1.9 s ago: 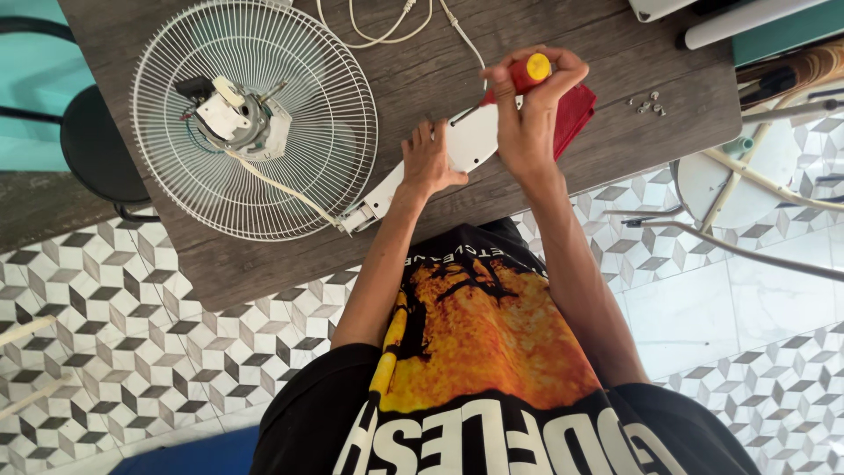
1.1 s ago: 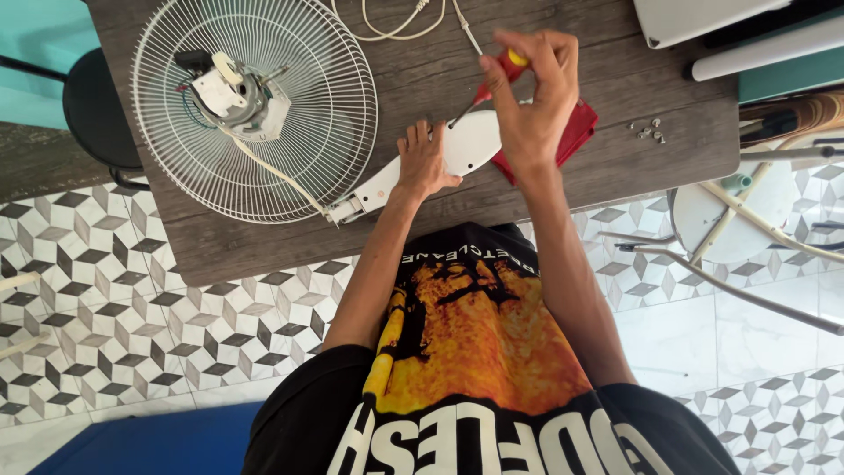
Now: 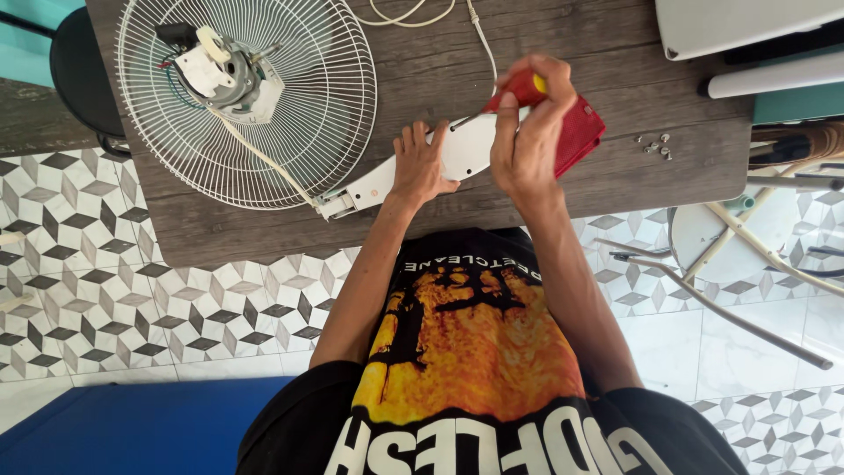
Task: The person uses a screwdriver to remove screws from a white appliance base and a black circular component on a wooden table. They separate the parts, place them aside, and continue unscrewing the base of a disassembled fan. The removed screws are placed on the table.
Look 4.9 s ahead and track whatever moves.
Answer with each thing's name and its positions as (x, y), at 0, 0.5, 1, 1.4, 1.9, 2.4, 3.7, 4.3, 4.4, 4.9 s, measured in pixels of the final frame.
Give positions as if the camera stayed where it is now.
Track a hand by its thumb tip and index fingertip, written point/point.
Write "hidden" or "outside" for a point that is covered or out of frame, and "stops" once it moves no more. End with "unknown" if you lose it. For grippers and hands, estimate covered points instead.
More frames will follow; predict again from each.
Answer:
red screwdriver with yellow cap: (504, 98) (506, 101) (513, 106) (488, 107) (501, 97) (442, 89) (411, 94) (409, 81) (412, 95) (430, 127)
left hand: (454, 188)/(444, 123) (455, 188)/(444, 124) (455, 189)/(444, 124) (454, 189)/(444, 125) (448, 189)/(438, 126) (431, 189)/(419, 127) (401, 187)/(385, 125) stops
right hand: (505, 90)/(537, 64) (490, 80)/(532, 75) (520, 111)/(527, 80) (455, 88)/(497, 67) (534, 76)/(523, 72) (457, 59)/(478, 62) (395, 69)/(438, 83) (389, 71)/(421, 63) (392, 91)/(426, 70) (441, 119)/(477, 130)

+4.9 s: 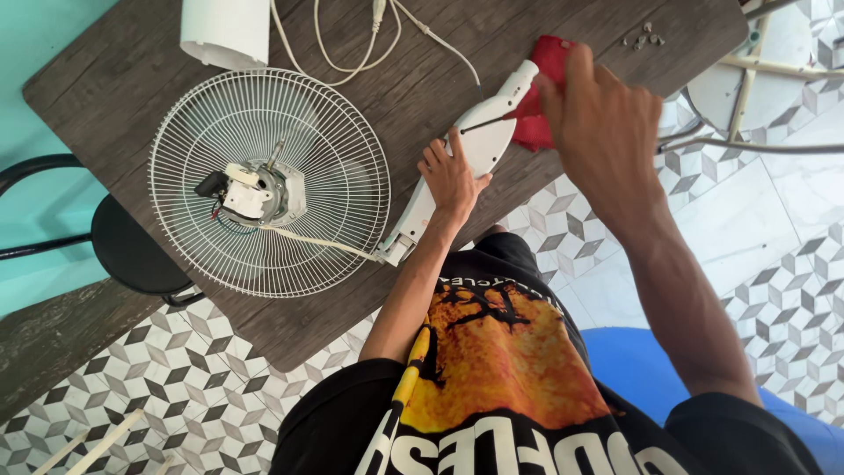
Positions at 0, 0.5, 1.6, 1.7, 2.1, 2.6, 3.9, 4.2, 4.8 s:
red screwdriver with yellow cap: (525, 107) (520, 105) (531, 112) (529, 111) (531, 94) (539, 111) (523, 65) (506, 56) (503, 60)
left hand: (487, 177)/(450, 129) (488, 176)/(450, 128) (487, 175)/(452, 126) (487, 174)/(452, 125) (488, 171)/(454, 122) (495, 169)/(461, 117) (540, 84)/(556, 26) (539, 60)/(504, 28) (531, 77)/(500, 25)
right hand: (535, 95)/(572, 85) (526, 100)/(566, 84) (548, 93)/(581, 99) (543, 96)/(567, 91) (511, 125)/(543, 107) (520, 107)/(544, 95) (516, 91)/(511, 63) (496, 81)/(514, 55) (496, 84)/(499, 54)

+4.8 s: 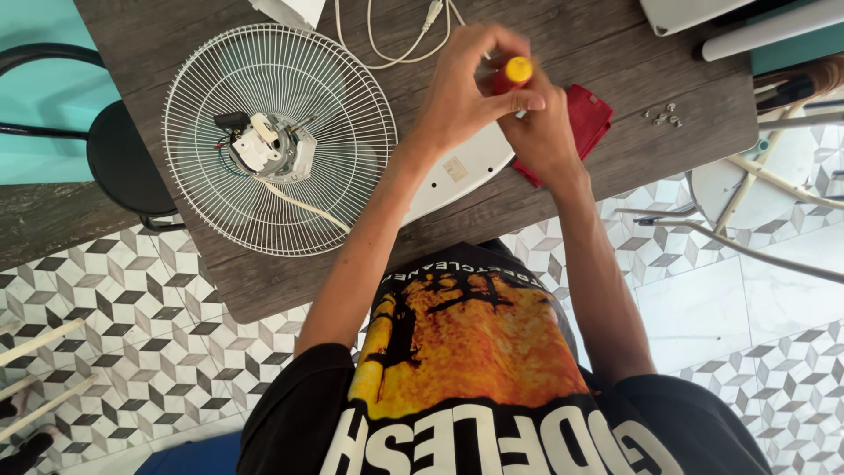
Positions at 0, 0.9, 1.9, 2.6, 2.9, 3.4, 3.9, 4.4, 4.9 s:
red screwdriver with yellow cap: (505, 80) (592, 209) (543, 208) (545, 205) (556, 175) (549, 183) (557, 194) (552, 174) (561, 166)
left hand: (526, 102)/(509, 47) (460, 205)/(434, 164) (458, 201)/(430, 161) (458, 197)/(431, 155) (457, 197)/(430, 153) (459, 195)/(434, 150) (465, 195)/(439, 150) (519, 179)/(532, 146) (539, 179)/(546, 160)
right hand: (494, 101)/(503, 74) (600, 202)/(627, 199) (535, 210)/(561, 201) (535, 216)/(553, 198) (552, 188)/(568, 158) (538, 191)/(555, 176) (548, 205)/(559, 185) (559, 191)/(567, 163) (566, 180)/(592, 150)

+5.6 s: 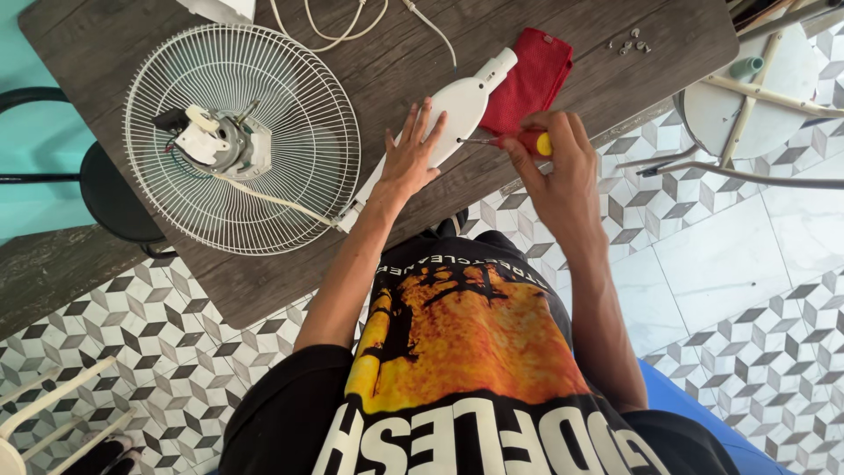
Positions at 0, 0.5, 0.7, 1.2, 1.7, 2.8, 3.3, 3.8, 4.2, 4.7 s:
red screwdriver with yellow cap: (512, 142) (506, 157) (507, 149) (505, 155) (516, 145) (497, 166) (499, 156) (495, 148) (497, 138) (497, 141)
left hand: (442, 172)/(448, 109) (435, 175)/(443, 115) (435, 176)/(443, 116) (433, 172)/(439, 113) (432, 173)/(423, 106) (434, 172)/(427, 105) (434, 172)/(429, 106) (440, 156)/(442, 104) (485, 144)/(492, 121) (485, 149)/(493, 138)
right hand: (502, 139)/(526, 119) (511, 174)/(516, 155) (512, 165)/(524, 150) (513, 169)/(516, 159) (534, 167)/(540, 147) (493, 180)/(515, 166) (506, 168)/(523, 162) (495, 165)/(489, 152) (491, 147)/(507, 120) (501, 162)/(508, 142)

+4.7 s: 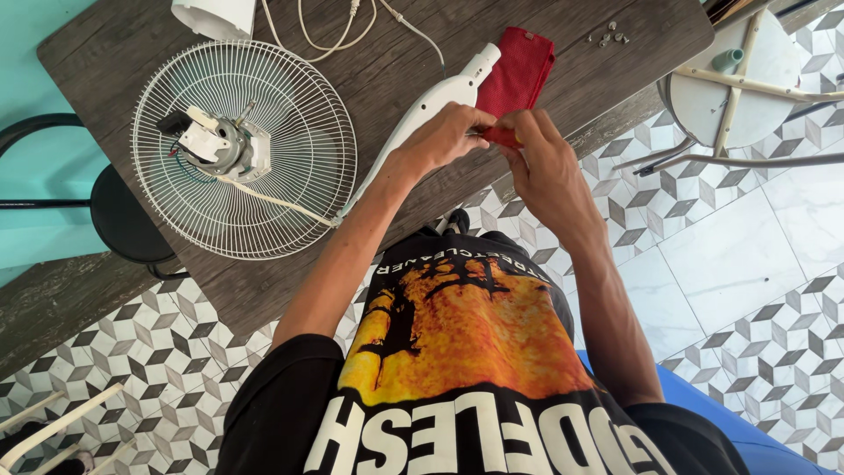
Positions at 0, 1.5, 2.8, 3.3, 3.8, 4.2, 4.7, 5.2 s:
red screwdriver with yellow cap: (496, 135) (510, 140) (511, 136) (510, 144) (511, 145) (514, 150) (517, 147) (513, 137)
right hand: (499, 150)/(505, 130) (515, 145)/(538, 129) (511, 138)/(534, 139) (519, 140)/(537, 133) (516, 144)/(532, 140) (529, 139)/(540, 143) (521, 150)/(544, 118) (513, 147)/(535, 131)

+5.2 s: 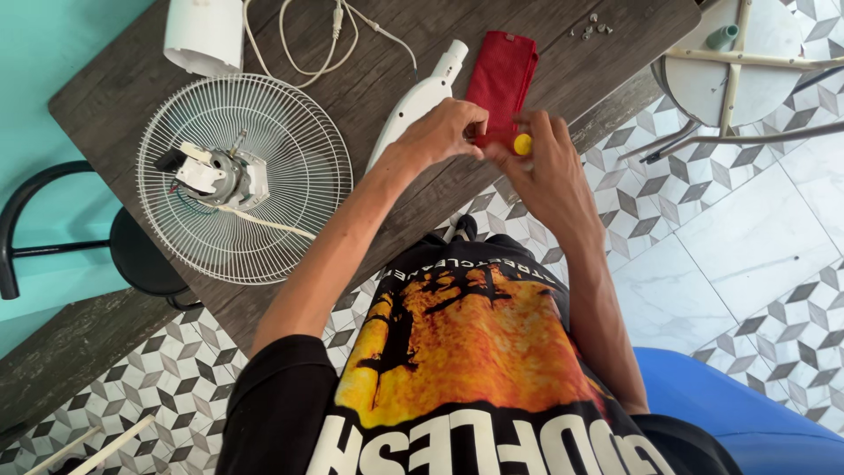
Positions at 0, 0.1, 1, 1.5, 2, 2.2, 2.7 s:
red screwdriver with yellow cap: (496, 140) (497, 134) (537, 153) (517, 197) (482, 211) (468, 211) (450, 196)
left hand: (482, 154)/(479, 139) (478, 156)/(473, 137) (421, 185)/(386, 143) (422, 210)/(390, 176) (424, 215)/(395, 179) (423, 216)/(395, 181) (414, 218)/(387, 185)
right hand: (493, 151)/(514, 133) (496, 142)/(514, 140) (554, 152)/(559, 145) (545, 197)/(548, 189) (504, 214)/(511, 207) (478, 212)/(493, 209) (456, 210)/(469, 188)

